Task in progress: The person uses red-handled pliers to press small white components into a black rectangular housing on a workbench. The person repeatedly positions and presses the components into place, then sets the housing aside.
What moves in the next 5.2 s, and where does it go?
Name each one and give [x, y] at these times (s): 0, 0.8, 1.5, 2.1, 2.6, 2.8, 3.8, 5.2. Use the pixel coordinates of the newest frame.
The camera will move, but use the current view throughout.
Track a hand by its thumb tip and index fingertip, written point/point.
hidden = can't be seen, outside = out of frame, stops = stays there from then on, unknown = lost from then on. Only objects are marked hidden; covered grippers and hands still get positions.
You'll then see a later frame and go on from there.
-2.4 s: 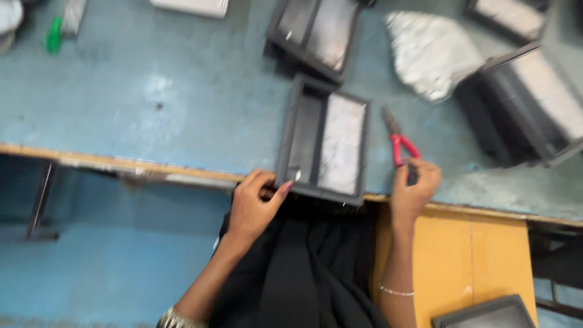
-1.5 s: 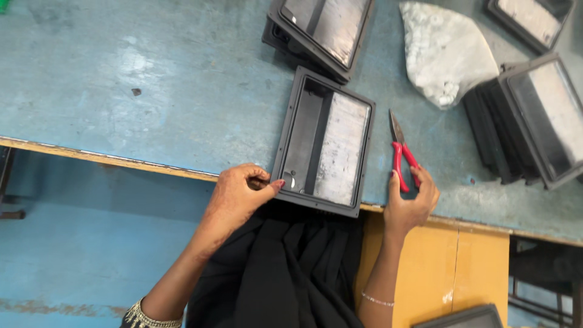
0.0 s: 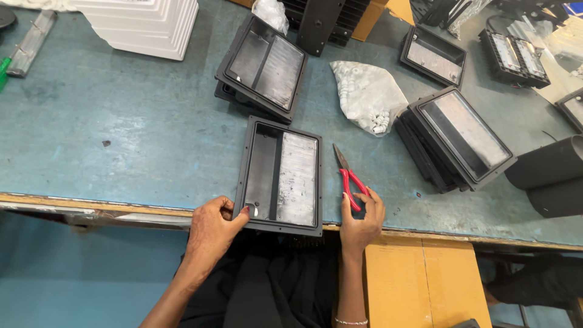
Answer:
black rectangular housing: [280, 177] [290, 183] [289, 183] [289, 183] [283, 183] [281, 180] [281, 180] [288, 181]
red-handled pliers: [349, 177] [347, 174] [347, 175] [346, 174] [359, 186] [373, 189] [316, 199] [327, 178]
left hand: [248, 209]/[231, 215] [254, 210]/[236, 215] [246, 219]/[241, 213] [240, 218]/[241, 217] [239, 221]/[239, 214] [241, 220]/[237, 214] [243, 225]/[239, 215] [244, 227]/[237, 218]
right hand: [346, 196]/[356, 195] [342, 195]/[353, 194] [343, 194]/[354, 194] [342, 195]/[354, 194] [367, 200]/[385, 198] [392, 199]/[405, 198] [320, 206]/[346, 178] [370, 162]/[359, 143]

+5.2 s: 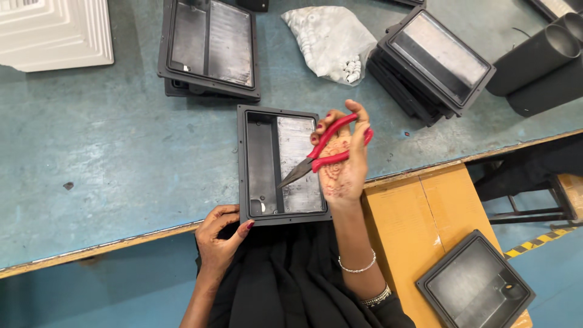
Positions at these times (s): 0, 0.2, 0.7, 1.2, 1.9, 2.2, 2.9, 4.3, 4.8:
red-handled pliers: [324, 153] [314, 157] [288, 164] [290, 169] [291, 170] [298, 170] [294, 184] [285, 196] [286, 195]
left hand: [252, 222]/[241, 215] [251, 223]/[242, 215] [249, 223]/[241, 216] [249, 223]/[242, 216] [246, 221]/[238, 213] [219, 212]/[218, 200] [280, 177]/[279, 166] [288, 180]/[288, 168] [286, 181]/[289, 172]
right hand: [366, 125]/[349, 106] [338, 143]/[328, 109] [277, 173]/[267, 138] [278, 180]/[260, 155] [281, 174]/[262, 160] [292, 175]/[266, 161] [288, 208]/[259, 174] [303, 219]/[298, 165] [283, 219]/[302, 147]

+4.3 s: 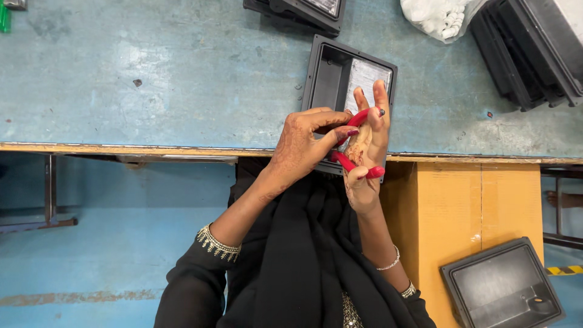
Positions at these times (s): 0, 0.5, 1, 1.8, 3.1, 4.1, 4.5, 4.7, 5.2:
red-handled pliers: [346, 146] [345, 145] [347, 148] [339, 143] [335, 105] [332, 145] [336, 122] [334, 110] [341, 117]
left hand: [350, 131]/[353, 117] [347, 131]/[353, 122] [299, 128]/[294, 117] [305, 157]/[298, 152] [305, 157]/[300, 157] [304, 156]/[299, 156] [303, 157]/[300, 157] [304, 157]/[300, 158] [304, 153]/[295, 152]
right hand: [365, 174]/[375, 114] [343, 168]/[381, 95] [353, 163]/[381, 107] [347, 155]/[370, 115] [347, 63]/[338, 53] [341, 149]/[365, 111] [354, 104]/[356, 72] [355, 70]/[342, 58] [361, 88]/[362, 71]

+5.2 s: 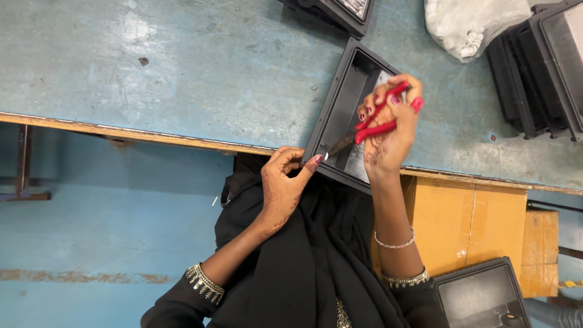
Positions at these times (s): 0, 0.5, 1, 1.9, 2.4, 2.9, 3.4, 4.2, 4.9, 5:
red-handled pliers: [366, 127] [381, 143] [379, 142] [366, 152] [363, 156] [362, 156] [366, 160] [369, 144] [359, 113] [363, 115]
left hand: [319, 157]/[309, 154] [368, 145]/[369, 127] [377, 137]/[373, 130] [366, 141]/[364, 131] [366, 149]/[364, 138] [362, 149]/[359, 140] [316, 151]/[308, 145] [318, 154]/[310, 155] stops
right hand: [393, 101]/[396, 83] [403, 141]/[416, 105] [386, 167]/[444, 91] [416, 184]/[378, 145] [376, 184]/[413, 113] [370, 174]/[402, 119] [385, 176]/[407, 135] [402, 139]/[414, 102] [392, 69]/[377, 62] [396, 78]/[382, 64]

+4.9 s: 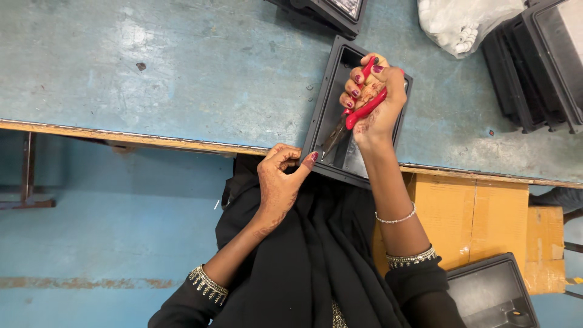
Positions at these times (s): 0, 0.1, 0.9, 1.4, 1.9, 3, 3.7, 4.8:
red-handled pliers: [352, 112] [355, 113] [355, 152] [353, 111] [355, 125] [385, 151] [382, 150] [370, 143]
left hand: [315, 156]/[306, 158] [314, 154]/[306, 157] [313, 154]/[304, 157] [315, 155]/[306, 158] [314, 153]/[306, 157] [301, 156]/[301, 144] [298, 155]/[304, 139] [372, 137]/[368, 132]
right hand: [382, 68]/[367, 61] [386, 76]/[371, 63] [379, 152]/[395, 112] [385, 65]/[368, 62] [388, 95]/[384, 55] [437, 144]/[446, 103] [435, 139]/[442, 101] [401, 143]/[431, 83]

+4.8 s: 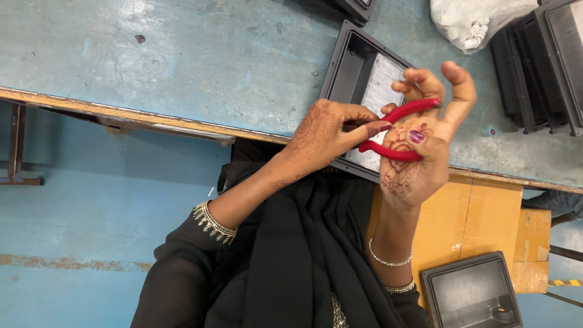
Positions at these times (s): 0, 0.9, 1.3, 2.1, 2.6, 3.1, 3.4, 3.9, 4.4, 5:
red-handled pliers: [381, 134] [366, 140] [367, 141] [364, 145] [362, 138] [365, 126] [361, 123] [363, 114] [365, 136] [361, 143]
left hand: [383, 128]/[377, 123] [370, 131]/[368, 124] [366, 133]/[368, 126] [319, 145]/[306, 142] [321, 146]/[310, 149] [321, 147]/[309, 149] [320, 146]/[311, 149] [318, 152]/[309, 151] [320, 158]/[302, 138] [318, 150]/[306, 132]
right hand: [416, 135]/[451, 74] [391, 160]/[447, 90] [388, 162]/[427, 94] [394, 157]/[407, 116] [395, 142]/[406, 102] [400, 109]/[402, 71] [399, 95]/[393, 63] [394, 73]/[384, 53] [376, 130]/[393, 84] [394, 145]/[394, 115]

